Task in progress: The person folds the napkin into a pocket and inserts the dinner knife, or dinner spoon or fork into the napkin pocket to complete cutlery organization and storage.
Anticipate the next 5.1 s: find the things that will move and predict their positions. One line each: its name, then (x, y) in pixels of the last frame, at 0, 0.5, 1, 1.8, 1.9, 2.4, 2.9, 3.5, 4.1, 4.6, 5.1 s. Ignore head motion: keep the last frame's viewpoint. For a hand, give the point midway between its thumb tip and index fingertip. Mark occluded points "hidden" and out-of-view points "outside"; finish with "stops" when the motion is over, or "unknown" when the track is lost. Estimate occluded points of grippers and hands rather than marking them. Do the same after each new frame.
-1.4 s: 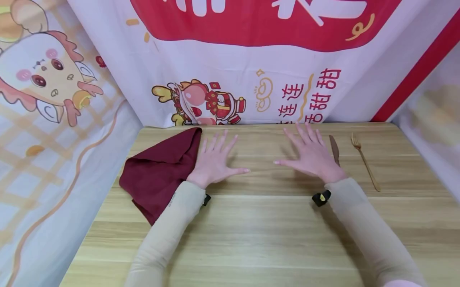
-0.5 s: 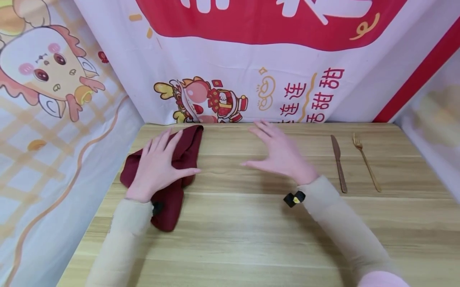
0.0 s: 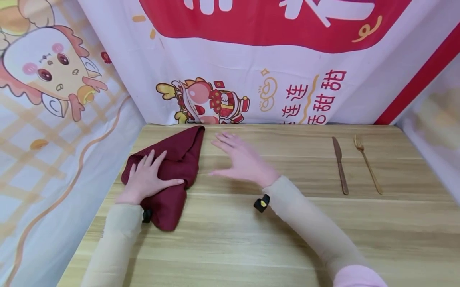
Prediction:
burgundy cloth napkin: (168, 171) (174, 172) (211, 185) (246, 197) (246, 196) (248, 193) (243, 178) (252, 167) (247, 158) (256, 175) (260, 213)
left hand: (170, 165) (185, 172) unknown
right hand: (208, 157) (202, 162) (223, 165) (265, 179) (268, 180) (276, 179) (295, 152) (318, 128) (323, 125) (356, 161) (354, 221)

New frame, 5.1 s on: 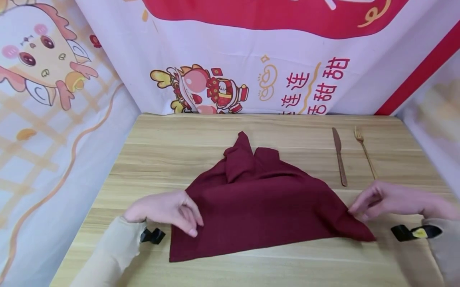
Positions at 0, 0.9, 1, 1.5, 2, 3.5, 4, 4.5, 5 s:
burgundy cloth napkin: (260, 205) (259, 207) (259, 208) (255, 194) (255, 194) (251, 196) (251, 197) (253, 199) (256, 198)
left hand: (196, 226) (221, 182) (220, 181) (202, 172) (219, 180) (205, 153) (206, 157) (216, 174) (217, 181)
right hand: (353, 211) (273, 174) (276, 171) (289, 159) (284, 167) (281, 145) (289, 155) (288, 179) (294, 184)

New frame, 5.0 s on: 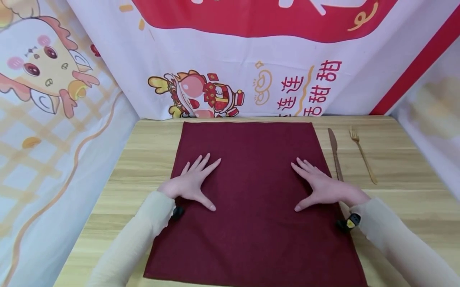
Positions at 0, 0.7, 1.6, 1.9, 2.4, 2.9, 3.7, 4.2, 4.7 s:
left hand: (214, 183) (211, 196) (200, 145) (195, 133) (184, 124) (186, 122) (182, 123) (180, 132) (172, 143)
right hand: (290, 184) (291, 195) (290, 147) (292, 134) (303, 121) (304, 120) (306, 117) (308, 121) (325, 131)

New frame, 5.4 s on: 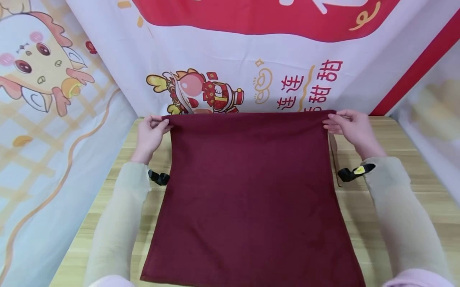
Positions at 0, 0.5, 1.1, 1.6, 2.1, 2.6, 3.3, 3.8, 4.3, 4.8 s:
burgundy cloth napkin: (252, 195) (249, 159) (249, 156) (249, 165) (250, 169) (250, 175) (251, 178) stops
left hand: (163, 119) (155, 94) (155, 104) (164, 133) (164, 160) (156, 186) (157, 206) (163, 187) (166, 149) (177, 147)
right hand: (326, 116) (330, 89) (336, 96) (330, 126) (333, 154) (340, 181) (341, 206) (333, 200) (326, 157) (319, 151)

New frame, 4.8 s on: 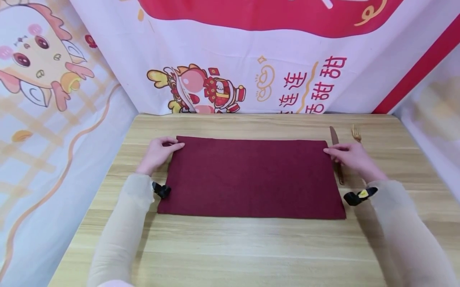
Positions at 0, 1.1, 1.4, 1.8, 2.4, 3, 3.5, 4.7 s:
burgundy cloth napkin: (252, 177) (248, 166) (244, 163) (242, 163) (241, 166) (236, 171) stops
left hand: (179, 143) (172, 133) (171, 133) (164, 156) (159, 176) (157, 164) (206, 142) (294, 138)
right hand: (321, 148) (317, 131) (309, 132) (306, 152) (314, 183) (311, 177) (313, 185) (318, 192)

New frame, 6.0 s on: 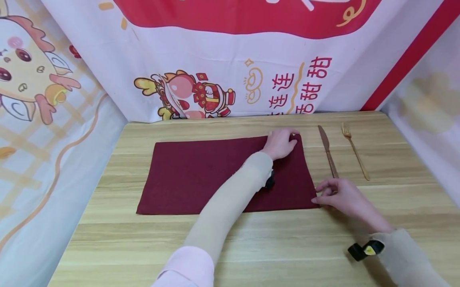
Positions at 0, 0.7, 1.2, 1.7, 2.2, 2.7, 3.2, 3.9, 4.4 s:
burgundy cloth napkin: (227, 172) (227, 173) (229, 174) (230, 174) (265, 178) (291, 179) (284, 181) (264, 180) (256, 177)
left hand: (295, 136) (286, 137) (280, 135) (276, 133) (293, 132) (306, 136) (298, 132) (266, 125) (246, 119)
right hand: (311, 195) (311, 195) (306, 184) (305, 186) (341, 177) (371, 170) (349, 177) (303, 202) (283, 193)

